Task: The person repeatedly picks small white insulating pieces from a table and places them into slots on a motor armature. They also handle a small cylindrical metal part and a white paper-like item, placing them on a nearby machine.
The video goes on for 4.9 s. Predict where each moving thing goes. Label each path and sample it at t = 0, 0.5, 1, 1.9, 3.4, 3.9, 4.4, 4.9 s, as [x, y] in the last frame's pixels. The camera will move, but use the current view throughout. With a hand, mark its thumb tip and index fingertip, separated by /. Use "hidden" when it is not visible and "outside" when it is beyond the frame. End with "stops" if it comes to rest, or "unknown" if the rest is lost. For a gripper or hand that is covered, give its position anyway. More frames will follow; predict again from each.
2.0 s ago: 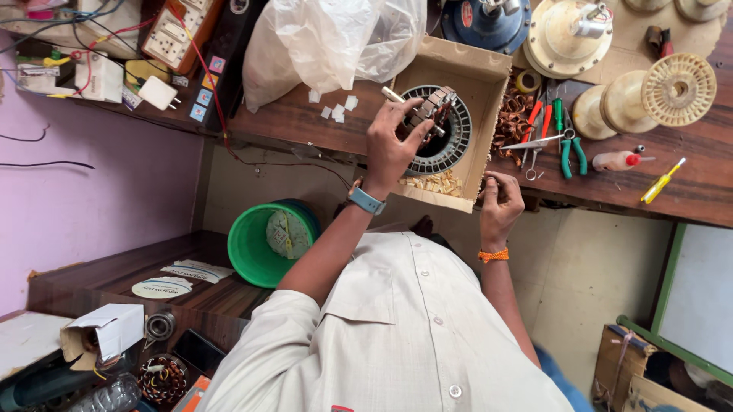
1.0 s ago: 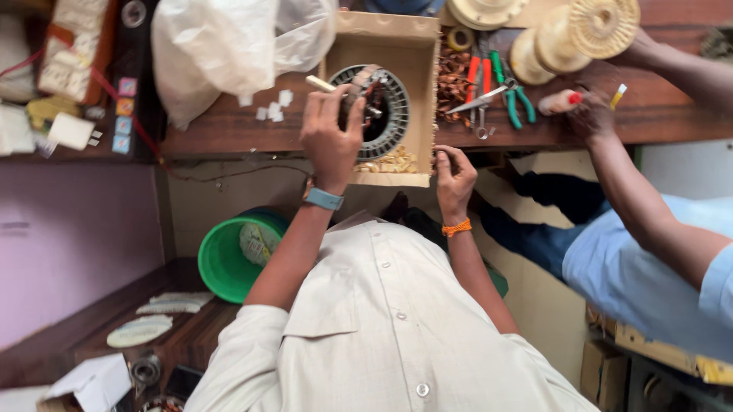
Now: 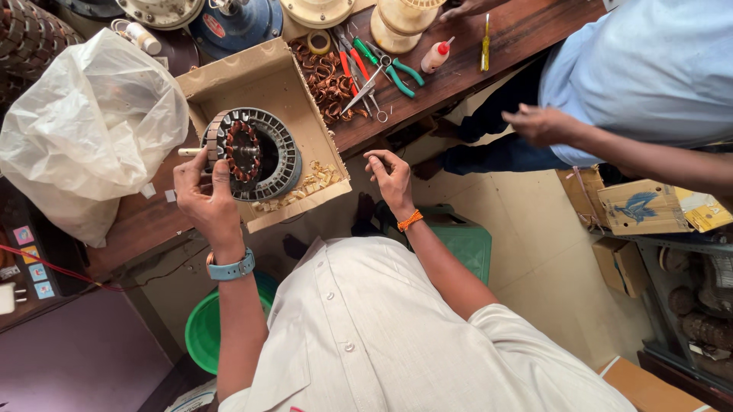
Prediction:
small cylindrical metal part: hidden hidden hidden [443, 99] [215, 215] [222, 193] [269, 200] [293, 193]
left hand: [224, 159]/[207, 146] [226, 161]/[208, 146] [164, 216]/[181, 212] [187, 221]/[210, 221] [239, 211]/[232, 190] [241, 192]/[246, 167] [293, 199]/[279, 170] [294, 200]/[291, 179]
right hand: [372, 158]/[365, 155] [372, 160]/[365, 159] [387, 154]/[377, 155] [455, 96]/[448, 82] unknown

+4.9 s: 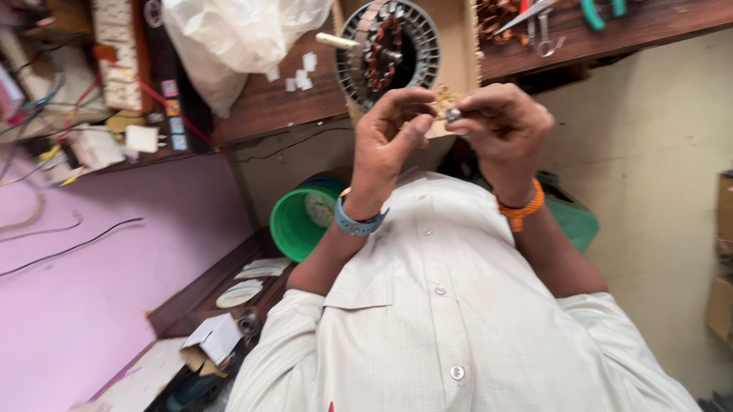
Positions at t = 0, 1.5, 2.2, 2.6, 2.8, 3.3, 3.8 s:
small cylindrical metal part: [454, 114] [454, 133] stops
left hand: [428, 121]/[431, 96] [453, 145]/[450, 119] [448, 144]/[453, 121] [446, 146]/[445, 125] [448, 148]/[445, 126] [447, 142]/[444, 122] [446, 150]/[445, 128]
right hand: [457, 114]/[466, 100] [484, 135]/[465, 121] [474, 137]/[466, 115] [477, 133]/[459, 126] [476, 132]/[458, 127] [471, 129]/[459, 115] [456, 133]/[460, 123]

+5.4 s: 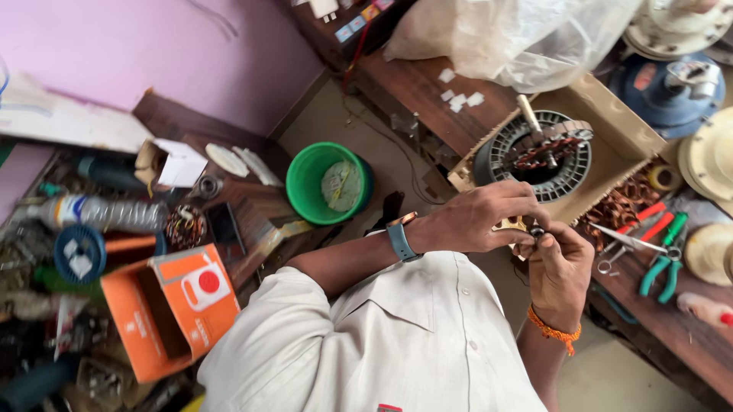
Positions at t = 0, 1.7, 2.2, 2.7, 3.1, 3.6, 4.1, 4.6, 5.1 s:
small white insulating piece: hidden hidden hidden hidden hidden hidden hidden [482, 142] [514, 194]
left hand: [530, 243]/[545, 220] outside [418, 114]/[422, 109] [449, 86]/[455, 77] [448, 90]/[448, 85] [445, 86]/[450, 75] [441, 68]/[446, 64] [479, 138]/[499, 119] [507, 189]/[519, 188]

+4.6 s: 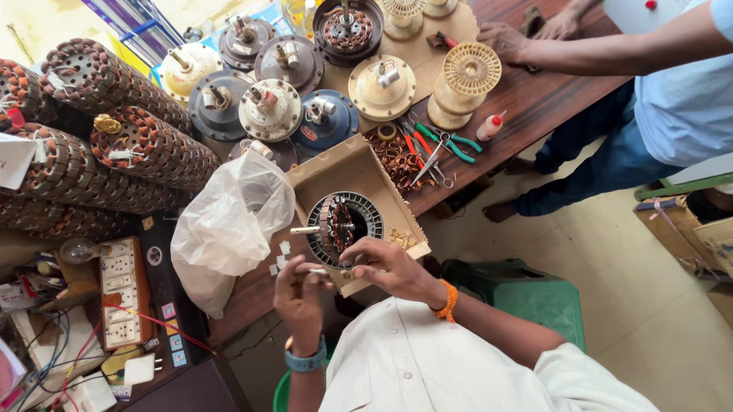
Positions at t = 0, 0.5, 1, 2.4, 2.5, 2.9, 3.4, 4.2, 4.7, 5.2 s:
small white insulating piece: [317, 271] [368, 256] hidden hidden hidden [338, 229] hidden hidden hidden hidden
left hand: [313, 273]/[302, 255] [362, 261]/[363, 252] [388, 283]/[374, 275] [344, 245]/[326, 228] [342, 242]/[325, 222] [346, 233]/[321, 217] [339, 227]/[319, 217] [332, 232]/[308, 225] [324, 229]/[312, 226] [324, 240]/[310, 231]
right hand: [353, 273]/[347, 260] [372, 261]/[367, 251] [384, 274]/[384, 271] [342, 231]/[346, 229] [342, 228]/[347, 227] [348, 230]/[345, 221] [401, 217]/[397, 216] [452, 188]/[445, 186] outside/[717, 65] unknown

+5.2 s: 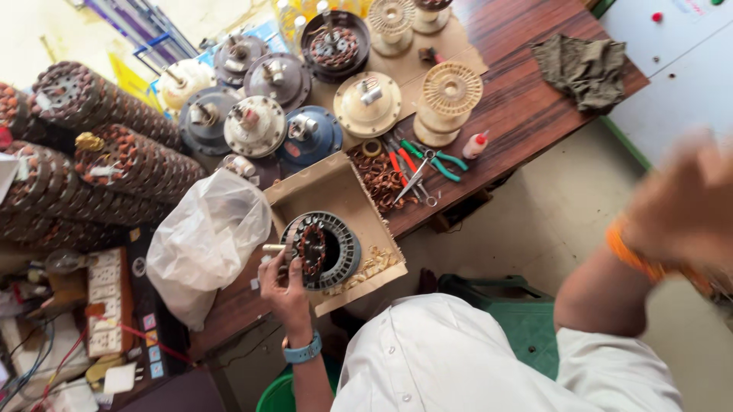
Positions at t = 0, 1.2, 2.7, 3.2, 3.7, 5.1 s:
small white insulating piece: hidden hidden [262, 309] [262, 307] [258, 317] [329, 293]
left hand: [299, 258]/[286, 249] [263, 303]/[259, 299] [270, 317]/[262, 312] [267, 314]/[260, 311] [259, 315]/[256, 309] [328, 292]/[321, 298]

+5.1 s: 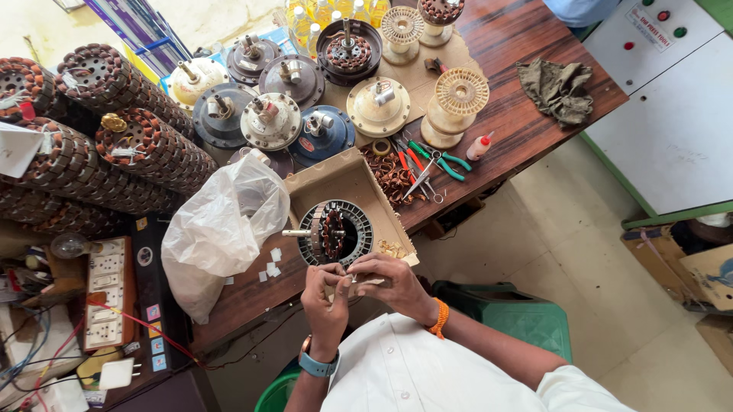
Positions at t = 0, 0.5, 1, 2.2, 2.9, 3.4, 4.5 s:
small white insulating piece: [349, 278] [364, 266] hidden hidden hidden hidden hidden
left hand: [349, 277]/[341, 283] [355, 273]/[348, 270] [337, 250]/[314, 230] [319, 224]/[308, 220] [319, 230]/[302, 218] [322, 228]/[292, 218] [252, 287]/[252, 286]
right hand: [360, 291]/[354, 271] [374, 268]/[373, 270] [334, 232]/[336, 230] [374, 234]/[371, 231] [407, 232]/[405, 231] [404, 232]/[402, 231] [414, 231]/[408, 233]

